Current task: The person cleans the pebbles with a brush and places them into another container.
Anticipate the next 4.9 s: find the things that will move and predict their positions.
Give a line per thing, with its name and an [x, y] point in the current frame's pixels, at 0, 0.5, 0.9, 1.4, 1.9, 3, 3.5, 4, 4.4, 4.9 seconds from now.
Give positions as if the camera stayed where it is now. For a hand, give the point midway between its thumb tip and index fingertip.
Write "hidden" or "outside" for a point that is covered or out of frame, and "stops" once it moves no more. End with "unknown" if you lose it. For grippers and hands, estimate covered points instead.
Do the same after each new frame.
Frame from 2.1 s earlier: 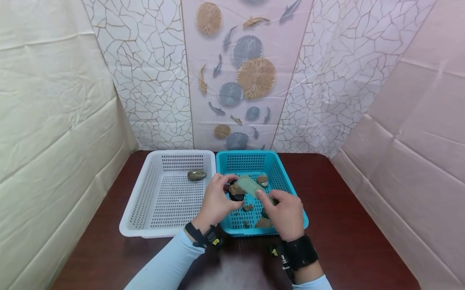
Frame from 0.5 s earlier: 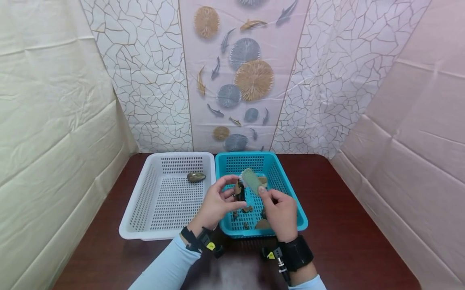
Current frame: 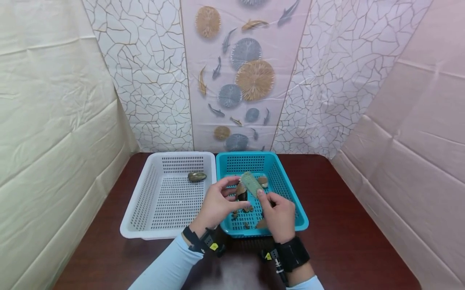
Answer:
green scrub brush: [252, 184] [253, 185] [251, 185] [250, 182] [254, 180] [261, 182] [252, 186] [245, 191] stops
black oval pebble: [242, 192] [243, 196] [242, 197] [242, 199] [241, 197] [244, 201] [236, 197] stops
left hand: [250, 188] [252, 193] [251, 194] [250, 197] [251, 195] [254, 199] [247, 195] stops

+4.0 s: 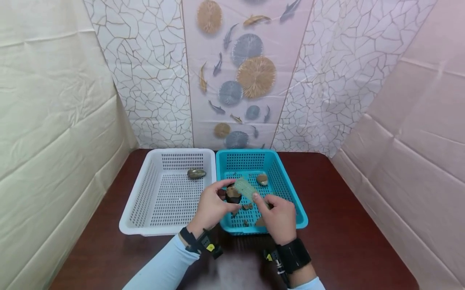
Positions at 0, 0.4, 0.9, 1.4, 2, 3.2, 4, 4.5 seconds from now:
green scrub brush: [246, 189] [248, 188] [246, 188] [255, 186] [254, 188] [250, 193] stops

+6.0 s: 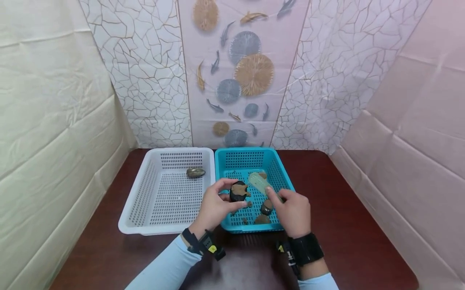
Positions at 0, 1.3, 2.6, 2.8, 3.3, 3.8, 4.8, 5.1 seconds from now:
green scrub brush: [259, 183] [259, 184] [262, 180] [251, 185] [249, 185] [255, 183] [255, 185] [249, 187]

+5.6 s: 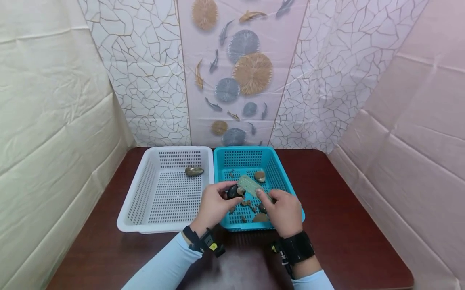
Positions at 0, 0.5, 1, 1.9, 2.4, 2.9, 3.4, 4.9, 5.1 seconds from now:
green scrub brush: [249, 185] [251, 184] [255, 181] [261, 180] [255, 180] [250, 183] [254, 179] stops
black oval pebble: [235, 193] [236, 191] [237, 189] [236, 187] [234, 187] [232, 183] stops
left hand: [246, 190] [246, 190] [244, 187] [242, 185] [241, 185] [239, 177] stops
right hand: [269, 200] [270, 198] [273, 196] [277, 195] [273, 195] [270, 199] [271, 196] stops

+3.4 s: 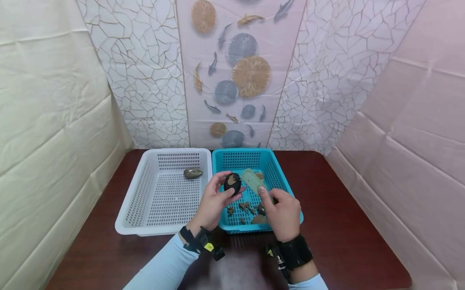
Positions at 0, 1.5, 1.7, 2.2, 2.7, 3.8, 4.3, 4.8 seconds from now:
green scrub brush: [253, 180] [254, 183] [254, 181] [251, 183] [237, 188] [256, 178] [236, 192] [234, 193]
black oval pebble: [232, 184] [235, 186] [233, 184] [232, 182] [228, 192] [224, 191] [222, 189] [224, 186]
right hand: [270, 198] [270, 198] [272, 197] [268, 201] [258, 201] [269, 193] [260, 201] [258, 201]

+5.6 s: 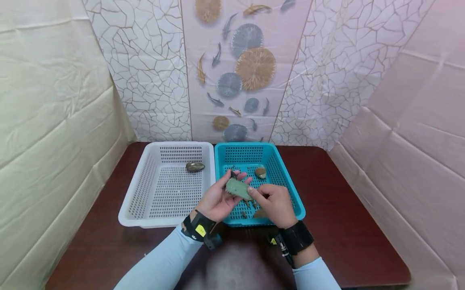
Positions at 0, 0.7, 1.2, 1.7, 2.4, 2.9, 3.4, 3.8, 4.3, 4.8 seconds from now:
green scrub brush: [238, 189] [272, 177] [277, 180] [281, 184] [293, 187] [293, 190] [298, 192] [308, 190] [281, 178] [265, 176]
black oval pebble: [232, 179] [211, 153] [195, 171] [198, 176] [195, 178] stops
mud-patched dark brown pebble: [267, 202] [267, 202] [267, 202] [267, 202] [267, 202] [270, 205] [270, 207] [273, 172] [259, 179] [249, 181]
left hand: [239, 171] [220, 151] [202, 171] [209, 163] [278, 192] [274, 202] [276, 201] [280, 174] [262, 177] [256, 180]
right hand: [259, 196] [287, 194] [294, 198] [295, 200] [307, 205] [306, 207] [310, 209] [315, 208] [291, 199] [279, 194]

